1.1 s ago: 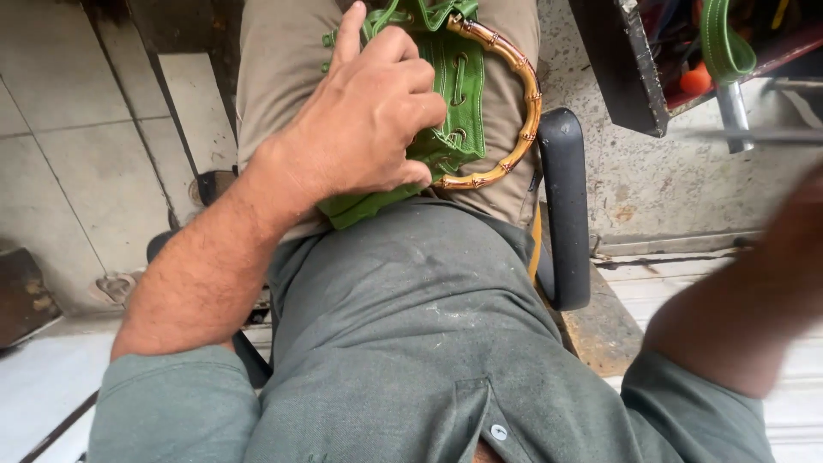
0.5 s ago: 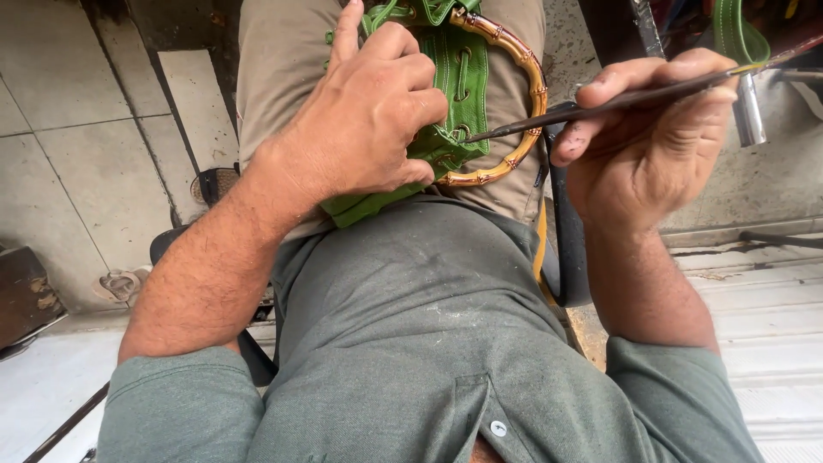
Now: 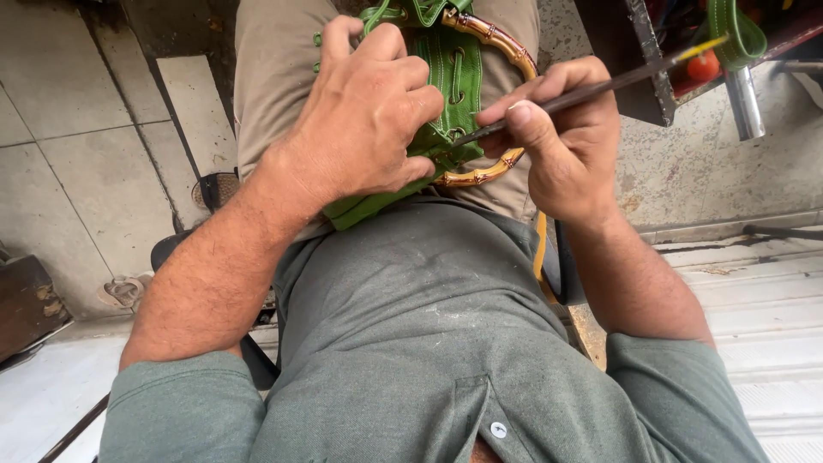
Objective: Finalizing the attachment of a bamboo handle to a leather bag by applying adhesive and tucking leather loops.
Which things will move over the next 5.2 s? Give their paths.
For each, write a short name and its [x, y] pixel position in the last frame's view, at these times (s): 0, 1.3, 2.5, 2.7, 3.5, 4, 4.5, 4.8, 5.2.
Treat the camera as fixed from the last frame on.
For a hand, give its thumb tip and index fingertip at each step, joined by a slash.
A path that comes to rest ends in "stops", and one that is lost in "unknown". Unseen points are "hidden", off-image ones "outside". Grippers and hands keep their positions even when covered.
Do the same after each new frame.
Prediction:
green leather bag: [424, 132] [381, 153] [436, 142] [394, 139] [336, 150] stops
curved bamboo handle: [531, 84] [531, 84] [531, 84] [531, 84] [520, 101] [502, 93] [503, 86] [504, 86] [520, 82]
long dark glue applicator tool: [585, 94] [580, 180] hidden hidden hidden hidden hidden hidden hidden
left hand: [421, 168]/[403, 121] [443, 142]/[457, 130] [444, 113]/[433, 66] [386, 110]/[370, 86] [464, 203]/[445, 177] [481, 164]/[497, 144] [481, 165]/[490, 132] [475, 136]/[487, 134] [462, 138]/[491, 138]
right hand: [515, 107]/[544, 99] [511, 181]/[558, 168] unknown

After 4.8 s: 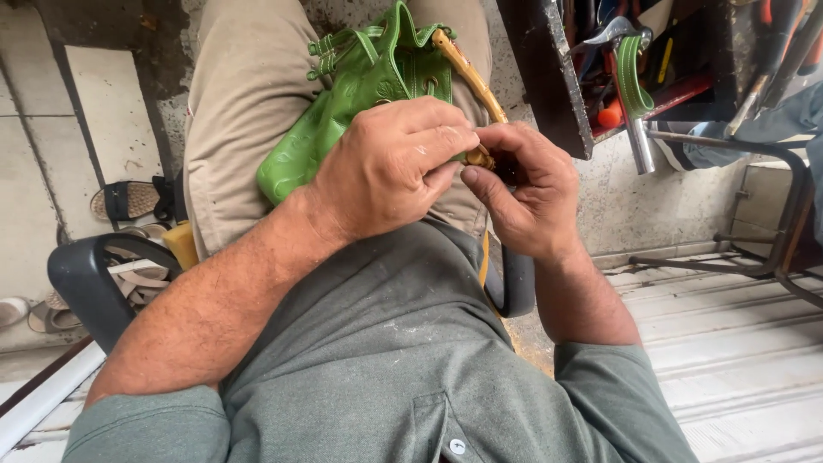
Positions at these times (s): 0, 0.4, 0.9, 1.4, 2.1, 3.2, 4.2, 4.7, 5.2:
green leather bag: [354, 103] [354, 103] [354, 103] [354, 103] [395, 142] [387, 153] [385, 147] [380, 145] [379, 133]
curved bamboo handle: [491, 105] [501, 105] [489, 92] [490, 117] [501, 108] [532, 107] [509, 100] [534, 89] [556, 74]
left hand: [461, 147]/[475, 144] [446, 150]/[474, 150] [462, 146]/[497, 136] [453, 143]/[511, 97] [417, 183]/[418, 130] [429, 173]/[415, 152] [437, 163]/[431, 153] [435, 166]/[430, 158] [429, 173]/[414, 163]
right hand: [463, 168]/[472, 144] [471, 177]/[476, 143] [487, 155]/[495, 130] [477, 153]/[467, 142] [480, 167]/[478, 166] [461, 182]/[470, 180] [463, 176]/[462, 160] [455, 167]/[458, 167] [459, 153]/[473, 124]

